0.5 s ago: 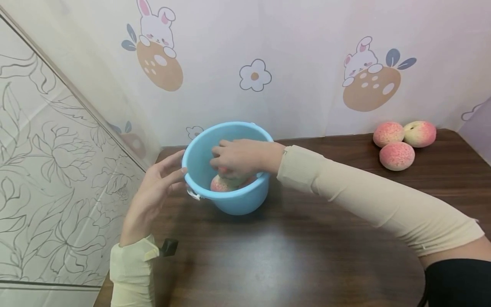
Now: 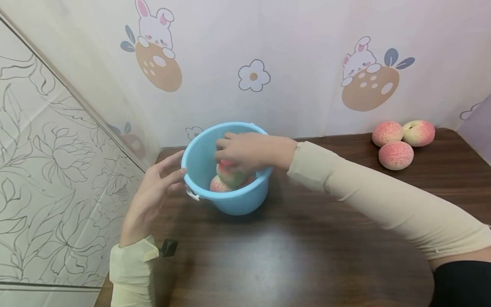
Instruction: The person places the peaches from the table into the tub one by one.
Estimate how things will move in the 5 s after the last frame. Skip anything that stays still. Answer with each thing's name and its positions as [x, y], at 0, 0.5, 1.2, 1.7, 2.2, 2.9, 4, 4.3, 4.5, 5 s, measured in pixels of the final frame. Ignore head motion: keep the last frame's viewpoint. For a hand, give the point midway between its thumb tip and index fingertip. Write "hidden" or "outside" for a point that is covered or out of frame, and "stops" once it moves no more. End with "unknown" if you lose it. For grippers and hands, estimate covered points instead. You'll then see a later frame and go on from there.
speckled pink peach: [396, 155] [396, 155] [396, 155] [396, 155] [396, 155] [395, 157] [393, 161] [392, 161] [389, 160] [368, 153]
right hand: [230, 168] [243, 146] [303, 116] [340, 110] [367, 120] [394, 148] [387, 162] [386, 162] [383, 161] [363, 153]

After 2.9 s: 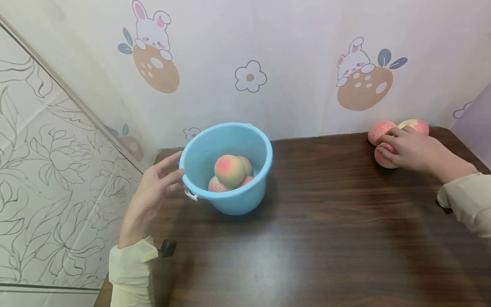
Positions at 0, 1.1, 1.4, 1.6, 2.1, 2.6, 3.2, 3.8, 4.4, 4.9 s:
speckled pink peach: [390, 155] [388, 159] [387, 159] [384, 158] [363, 151] [342, 146] [316, 138] [289, 131] [263, 134] [249, 146]
right hand: [389, 147] [382, 160] [381, 160] [379, 159] [358, 152] [337, 147] [310, 140] [283, 136] [257, 139] [245, 155]

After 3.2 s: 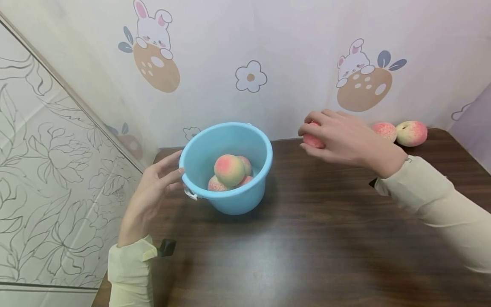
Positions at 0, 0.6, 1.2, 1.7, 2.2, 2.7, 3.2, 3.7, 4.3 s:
yellow peach with pink tip: [229, 170] [229, 170] [229, 170] [229, 170] [229, 170] [225, 174] [218, 171] stops
speckled pink peach: [317, 138] [290, 131] [264, 134] [250, 146] [247, 158] stops
right hand: [311, 141] [283, 136] [258, 139] [245, 154] [245, 165] [244, 168] [233, 164] [236, 164] [249, 138]

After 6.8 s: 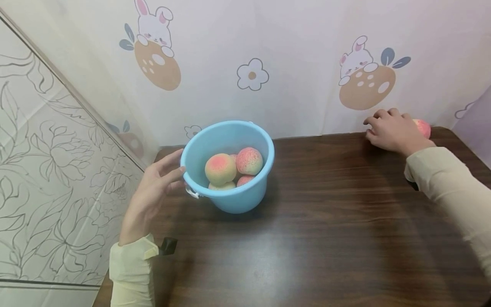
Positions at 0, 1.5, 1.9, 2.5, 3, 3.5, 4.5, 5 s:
speckled pink and cream peach: hidden [376, 141] [370, 143] [348, 140] [327, 136] [302, 125] [256, 134] [244, 157]
right hand: [377, 126] [374, 141] [367, 142] [346, 142] [324, 138] [299, 129] [251, 138] [243, 160]

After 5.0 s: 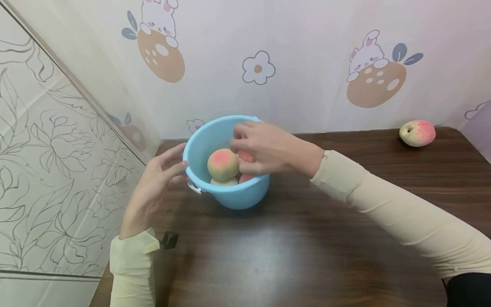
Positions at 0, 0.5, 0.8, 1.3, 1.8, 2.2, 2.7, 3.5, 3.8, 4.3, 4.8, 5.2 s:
speckled pink and cream peach: [249, 153] [248, 163] [246, 166] [239, 175] stops
right hand: [248, 157] [247, 166] [245, 167] [245, 164] [254, 145] [271, 130] [295, 125] [332, 123] [347, 123] [371, 123] [395, 129] [407, 129]

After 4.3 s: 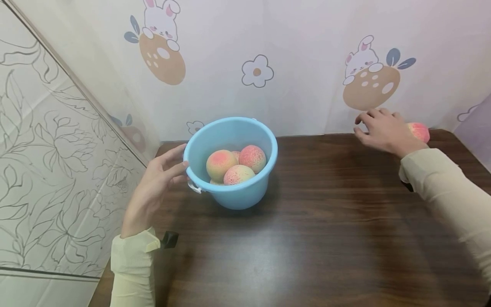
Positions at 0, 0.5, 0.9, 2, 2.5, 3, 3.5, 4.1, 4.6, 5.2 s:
pale yellow and pink peach: [415, 133] [415, 133] [415, 133] [415, 135] [404, 139] [378, 133] [352, 129] [326, 125] [300, 121] [266, 122]
right hand: [366, 125] [390, 130] [402, 131] [419, 138] [404, 142] [378, 136] [355, 132] [329, 128] [302, 122] [267, 123]

